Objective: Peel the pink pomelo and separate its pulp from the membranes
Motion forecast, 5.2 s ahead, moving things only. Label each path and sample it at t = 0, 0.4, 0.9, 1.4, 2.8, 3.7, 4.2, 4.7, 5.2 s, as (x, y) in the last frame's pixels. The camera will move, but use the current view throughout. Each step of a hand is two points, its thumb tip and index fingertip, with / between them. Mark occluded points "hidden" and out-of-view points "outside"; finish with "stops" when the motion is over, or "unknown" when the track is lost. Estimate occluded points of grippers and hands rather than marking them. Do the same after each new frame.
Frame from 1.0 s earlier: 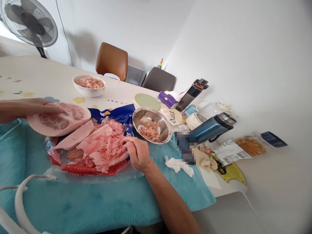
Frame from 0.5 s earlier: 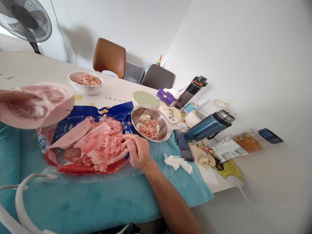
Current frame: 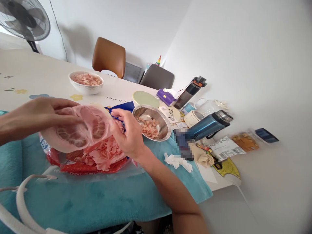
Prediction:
large pink pomelo section with rind: (78, 128) (77, 136) (78, 138) (79, 140) (89, 136) (90, 130) (87, 132) (87, 135) (84, 132)
left hand: (82, 115)/(77, 108) (86, 124)/(86, 115) (86, 127)/(88, 116) unknown
right hand: (110, 121)/(110, 112) (87, 123)/(86, 114) (91, 129)/(84, 121) (89, 129)/(85, 126) (116, 132)/(94, 120) (106, 127)/(102, 115) (82, 139)/(89, 114) (82, 138)/(87, 120) (80, 138)/(88, 125)

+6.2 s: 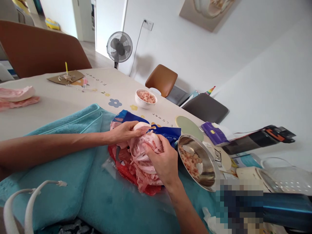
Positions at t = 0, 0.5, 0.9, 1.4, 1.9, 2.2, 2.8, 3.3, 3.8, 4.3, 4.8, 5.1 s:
large pink pomelo section with rind: (145, 143) (143, 133) (142, 136) (138, 139) (139, 138) (139, 138) (139, 139) (139, 140) (138, 142) (140, 143) (140, 142) (141, 145)
left hand: (146, 131)/(142, 133) (147, 123)/(139, 129) (144, 124)/(144, 126) (136, 143)/(149, 131) (136, 142)/(146, 131) (136, 143)/(148, 131) (140, 143)/(147, 130) (138, 145)/(146, 133) (136, 143)/(145, 135) (134, 144)/(145, 137) (136, 141)/(144, 133) (141, 145)/(141, 141)
right hand: (145, 144)/(152, 135) (139, 141)/(152, 126) (139, 144)/(151, 130) (138, 145)/(142, 132) (138, 143)/(143, 132) (139, 143)/(142, 133) (139, 141)/(141, 131) (140, 145)/(141, 137) (139, 145)/(142, 138) (141, 147)/(143, 138) (141, 144)/(142, 131) (140, 144)/(141, 135)

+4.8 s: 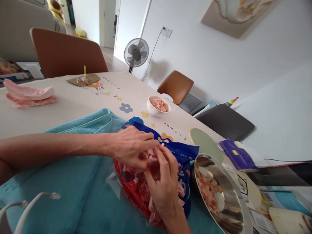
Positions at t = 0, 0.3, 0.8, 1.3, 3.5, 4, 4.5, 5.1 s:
large pink pomelo section with rind: (149, 159) (150, 165) (151, 165) (152, 169) (127, 130) stops
small pink pomelo wedge: hidden hidden hidden hidden (199, 174) (195, 178) (185, 174) (184, 173)
broad piece of pink pomelo pith: hidden hidden hidden hidden (148, 163) (155, 144) stops
left hand: (145, 157)/(154, 149) (149, 164)/(150, 158) unknown
right hand: (150, 162)/(153, 148) (149, 163)/(151, 153) (146, 166)/(151, 161) (149, 173)/(149, 167) (198, 183)/(191, 182) (195, 188)/(188, 185) (186, 184)/(182, 176) (186, 184)/(182, 175)

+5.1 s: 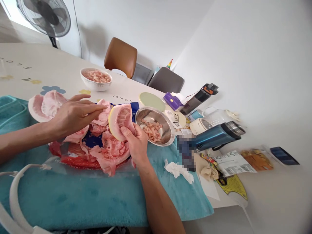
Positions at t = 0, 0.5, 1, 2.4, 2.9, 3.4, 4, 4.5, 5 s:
small pink pomelo wedge: (121, 121) (108, 116) (110, 132) (107, 137) (106, 140) (107, 140) stops
left hand: (101, 111)/(107, 109) (111, 124)/(112, 116) (106, 142)/(117, 121) (109, 149)/(112, 137) (107, 149)/(111, 139) (104, 150)/(110, 141) (104, 150)/(115, 135) (105, 150)/(115, 135) (104, 149)/(116, 129)
right hand: (122, 127)/(122, 124) (103, 138)/(118, 112) (121, 130)/(121, 120) (114, 139)/(107, 133) (107, 144)/(102, 134) (111, 142)/(106, 141) (115, 138)/(107, 136) (111, 140)/(107, 134) (114, 136)/(112, 133)

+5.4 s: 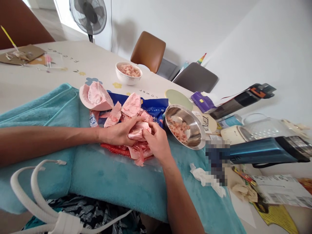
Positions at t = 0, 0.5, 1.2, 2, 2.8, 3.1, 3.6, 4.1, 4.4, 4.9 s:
black smartphone: (216, 163) (216, 163) (216, 163) (216, 163) (217, 157) (214, 157) (215, 157) (242, 159) (256, 165) (270, 177)
left hand: (135, 140)/(146, 121) (137, 140)/(144, 122) (139, 134)/(142, 118) (140, 134)/(142, 117) (141, 134)/(142, 119) (140, 134)/(142, 118) (141, 133)/(142, 118) (140, 134)/(141, 119) stops
right hand: (144, 130)/(143, 124) (144, 129)/(141, 128) (217, 161)/(229, 163) (213, 164)/(220, 162) (212, 160)/(214, 159) (207, 157)/(219, 163) (209, 157)/(228, 160) (222, 160)/(263, 169) (221, 162)/(288, 180) (220, 166)/(311, 196)

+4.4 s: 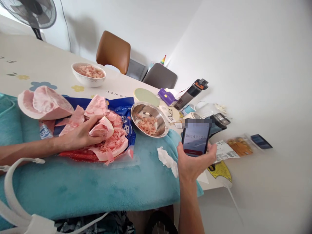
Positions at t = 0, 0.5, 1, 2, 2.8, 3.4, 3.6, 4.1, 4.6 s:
black smartphone: (196, 137) (200, 142) (200, 145) (209, 152) (209, 144) (200, 125) (199, 126) (196, 128) (198, 129)
right hand: (179, 142)/(213, 142) (176, 145)/(219, 148) (175, 147)/(222, 150) (180, 151)/(238, 163) (183, 145)/(235, 150) (185, 129)/(219, 129) (184, 130)/(216, 130) (180, 130)/(212, 133) (181, 131)/(212, 134)

